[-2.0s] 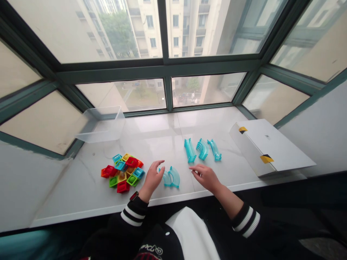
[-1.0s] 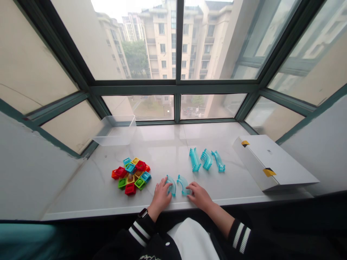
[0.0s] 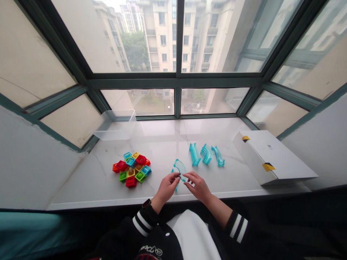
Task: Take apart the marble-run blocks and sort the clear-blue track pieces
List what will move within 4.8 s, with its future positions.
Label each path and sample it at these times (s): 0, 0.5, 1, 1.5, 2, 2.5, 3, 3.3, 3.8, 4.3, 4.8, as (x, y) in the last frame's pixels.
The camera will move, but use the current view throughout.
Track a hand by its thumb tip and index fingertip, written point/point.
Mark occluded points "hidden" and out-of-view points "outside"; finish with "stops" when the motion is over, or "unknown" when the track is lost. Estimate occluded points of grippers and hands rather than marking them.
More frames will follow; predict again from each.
clear-blue curved track piece: (181, 168) (181, 168) (183, 167) (198, 156) (208, 150) (207, 151) (207, 151) (207, 151) (207, 151) (207, 151) (209, 154)
left hand: (180, 178)/(180, 175) (181, 178)/(181, 175) (182, 179)/(183, 175) (197, 174)/(199, 164) (209, 163)/(207, 154) (211, 161)/(206, 152) (211, 161)/(206, 152) (211, 161)/(206, 153) (211, 162)/(206, 153) (212, 162)/(206, 153) (178, 165)/(177, 159)
right hand: (186, 182)/(183, 176) (187, 182)/(182, 178) (189, 180)/(185, 177) (204, 170)/(200, 164) (213, 158)/(210, 156) (213, 157)/(210, 154) (212, 157)/(208, 154) (211, 157)/(208, 154) (211, 157)/(208, 155) (211, 157)/(208, 155) (215, 169)/(211, 168)

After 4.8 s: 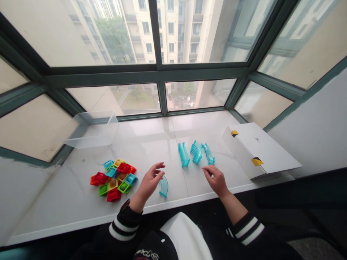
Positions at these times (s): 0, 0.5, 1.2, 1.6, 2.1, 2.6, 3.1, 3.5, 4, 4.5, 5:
clear-blue curved track piece: (164, 186) (164, 186) (168, 180) (164, 186) (165, 188) (168, 186) (177, 182) (189, 162) (200, 149) stops
left hand: (164, 172)/(164, 164) (160, 196)/(159, 189) (166, 197)/(169, 187) (157, 185)/(156, 176) (157, 187)/(156, 184) (157, 185)/(159, 183) (166, 189)/(166, 178) (184, 185)/(184, 171) (201, 167)/(200, 153) stops
right hand: (205, 171)/(201, 170) (179, 197)/(172, 189) (176, 190)/(175, 187) (175, 193)/(173, 192) (176, 192)/(172, 185) (181, 191)/(177, 191) (190, 188)/(186, 189) (201, 173)/(197, 172) (205, 157)/(202, 156) (204, 156)/(200, 154) (204, 156)/(200, 154)

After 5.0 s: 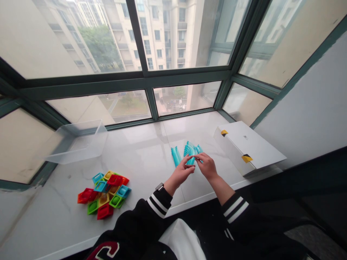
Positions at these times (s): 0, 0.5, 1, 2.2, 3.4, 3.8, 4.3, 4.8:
cluster of multicolored marble-run blocks: (105, 194) (105, 194) (105, 194) (105, 194) (107, 197) (110, 194) (122, 193) (134, 191)
red cube block: (115, 181) (115, 181) (115, 181) (115, 181) (115, 181) (118, 180) (130, 177) (142, 174)
blue cube block: (101, 186) (101, 186) (101, 186) (101, 186) (101, 186) (103, 186) (118, 184) (132, 183)
left hand: (196, 168)/(193, 156) (196, 167)/(193, 157) (196, 167)/(193, 158) (189, 167)/(187, 158) (92, 201)/(84, 195) (97, 194)/(92, 186) unknown
right hand: (197, 158)/(193, 157) (196, 159)/(192, 157) (196, 159)/(192, 157) (197, 160)/(194, 154) (195, 183)/(192, 183) stops

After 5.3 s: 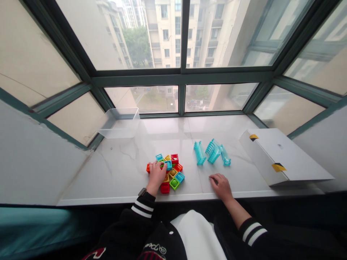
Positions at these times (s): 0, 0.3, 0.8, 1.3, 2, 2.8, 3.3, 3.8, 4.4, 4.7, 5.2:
red cube block: (175, 159) (174, 159) (175, 170) (175, 170) (188, 169) (187, 175) (186, 176) (217, 173) (219, 170) stops
blue cube block: (168, 165) (167, 166) (167, 175) (168, 176) hidden hidden hidden hidden hidden hidden hidden
left hand: (165, 164)/(164, 165) (164, 165)/(164, 166) (163, 171)/(165, 168) (174, 176)/(171, 165) (174, 173)/(173, 167) (182, 176)/(185, 171) (179, 175)/(183, 170) (172, 169)/(172, 164) (172, 169)/(172, 168) stops
right hand: (212, 179)/(209, 178) (191, 187)/(185, 178) (187, 187)/(182, 175) (178, 176)/(175, 163) (192, 169)/(191, 164) (192, 174)/(187, 174) (190, 178)/(189, 171) (220, 174)/(220, 169) (222, 174)/(220, 166) (217, 172)/(218, 166) (215, 171)/(217, 163)

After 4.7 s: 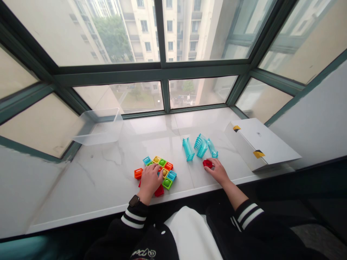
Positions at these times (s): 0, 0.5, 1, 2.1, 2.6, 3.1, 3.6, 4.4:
blue cube block: hidden hidden hidden (158, 177) (177, 166) (178, 169) (169, 173) (168, 173)
left hand: (161, 170)/(162, 169) (161, 170)/(162, 168) (162, 170)/(162, 169) (153, 166)/(156, 162) (154, 166)/(158, 164) (163, 170)/(163, 167) (168, 178)/(166, 169) (166, 177)/(165, 170)
right hand: (207, 166)/(207, 160) (204, 165)/(206, 157) (205, 165)/(207, 157) (158, 182)/(158, 175) (176, 170)/(177, 167) (174, 176)/(176, 170) (171, 178)/(167, 173) (165, 179)/(164, 164)

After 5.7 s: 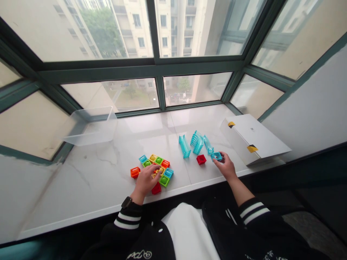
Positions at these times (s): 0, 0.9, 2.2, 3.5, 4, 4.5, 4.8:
right hand: (213, 159)/(218, 153) (213, 157)/(216, 151) (213, 149)/(212, 153) (212, 159)/(212, 152) (203, 161)/(202, 153) (203, 162)/(201, 156) (203, 162)/(201, 157)

